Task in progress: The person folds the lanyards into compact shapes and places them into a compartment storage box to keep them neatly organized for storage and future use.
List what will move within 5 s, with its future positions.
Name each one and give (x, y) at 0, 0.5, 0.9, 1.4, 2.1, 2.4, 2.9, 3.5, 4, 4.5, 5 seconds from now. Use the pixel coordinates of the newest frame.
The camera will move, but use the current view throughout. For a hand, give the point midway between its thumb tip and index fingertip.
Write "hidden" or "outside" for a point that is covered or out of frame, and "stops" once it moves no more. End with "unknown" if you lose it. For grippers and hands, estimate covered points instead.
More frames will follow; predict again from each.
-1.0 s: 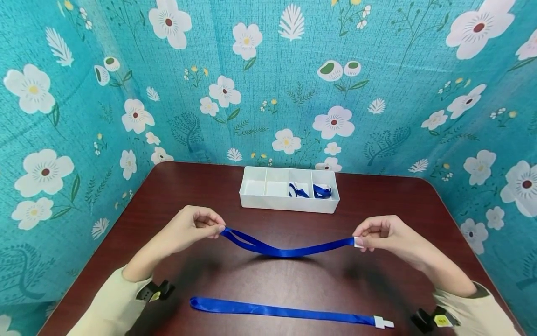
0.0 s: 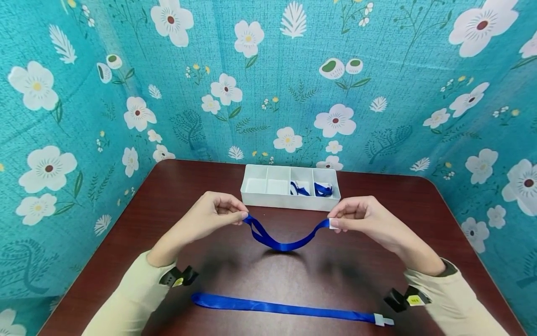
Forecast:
blue lanyard with white clip: (284, 246) (286, 244) (285, 245) (282, 237) (285, 223) (285, 223) (281, 227) (283, 227) (279, 213) (282, 209) (294, 211)
left hand: (250, 216) (265, 214) (276, 213) (286, 210) (290, 205) (290, 204) (287, 204) (295, 206) (287, 226) (283, 234) (275, 232)
right hand: (337, 222) (323, 214) (309, 209) (300, 207) (294, 204) (293, 205) (293, 208) (300, 206) (301, 202) (308, 195) (332, 193)

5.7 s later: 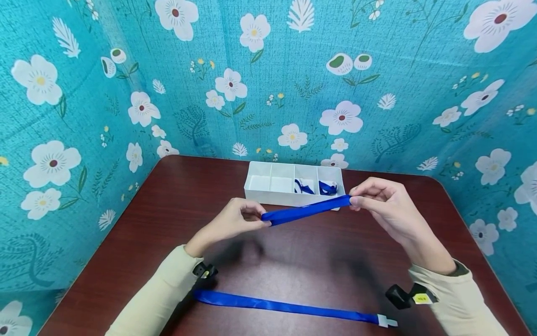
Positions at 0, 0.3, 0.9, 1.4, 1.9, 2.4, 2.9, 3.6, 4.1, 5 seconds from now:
blue lanyard with white clip: (305, 211) (305, 210) (306, 211) (307, 210) (306, 209) (304, 208) (303, 205) (301, 205) (298, 206) (295, 206)
left hand: (272, 224) (269, 220) (268, 220) (267, 213) (266, 205) (266, 204) (268, 203) (278, 203) (287, 202) (298, 199)
right hand: (356, 196) (358, 198) (361, 203) (358, 206) (355, 208) (352, 207) (346, 206) (333, 202) (321, 202) (303, 201)

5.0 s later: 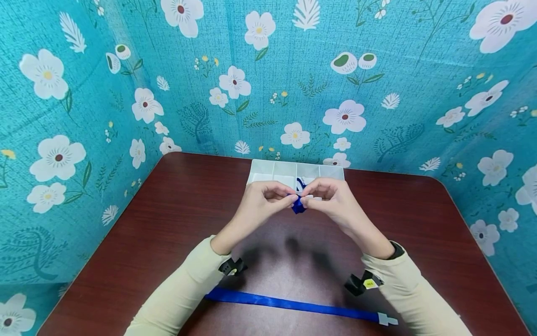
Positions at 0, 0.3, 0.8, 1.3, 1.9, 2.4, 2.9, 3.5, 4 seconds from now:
right hand: (306, 199) (306, 197) (307, 194) (304, 195) (307, 194) (317, 193) (325, 194) (330, 194) (331, 197)

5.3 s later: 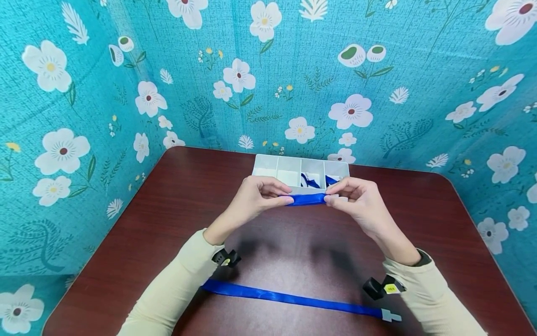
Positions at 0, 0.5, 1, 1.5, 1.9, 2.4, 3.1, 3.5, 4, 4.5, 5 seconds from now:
blue lanyard with white clip: (308, 199) (308, 199) (309, 199) (304, 197) (302, 191) (302, 188) (303, 186) (304, 186) (299, 190) (309, 199) (313, 190)
left hand: (296, 196) (298, 200) (300, 200) (302, 197) (303, 191) (305, 185) (306, 180) (306, 181) (308, 188) (312, 200) (312, 193)
right hand: (331, 196) (329, 197) (328, 197) (318, 199) (311, 196) (310, 193) (311, 189) (308, 191) (309, 200) (315, 202) (323, 190)

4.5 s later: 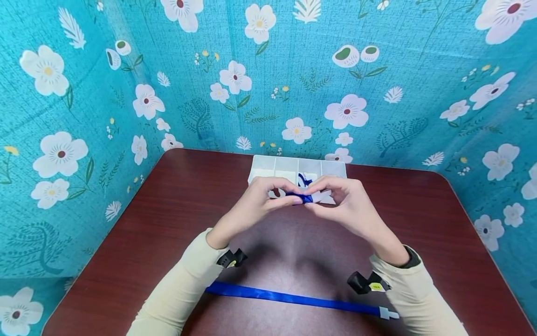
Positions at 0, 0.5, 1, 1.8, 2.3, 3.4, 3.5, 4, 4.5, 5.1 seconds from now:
blue lanyard with white clip: (305, 198) (308, 189) (302, 184) (301, 180) (305, 181) (305, 180) (305, 180) (305, 177) (300, 174) (292, 169)
left hand: (307, 199) (308, 192) (304, 186) (301, 178) (275, 161) (254, 160) (255, 161) stops
right hand: (310, 201) (317, 189) (312, 182) (311, 173) (316, 172) (315, 171) (315, 171) (313, 169) (308, 165) (299, 162)

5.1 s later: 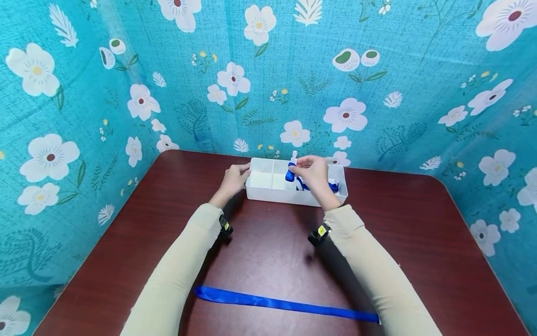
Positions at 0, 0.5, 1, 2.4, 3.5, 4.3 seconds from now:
blue lanyard with white clip: (291, 173) (286, 175) (282, 178) hidden (281, 182) (281, 182)
right hand: (298, 165) (291, 169) (287, 173) (282, 177) (286, 171) (293, 169)

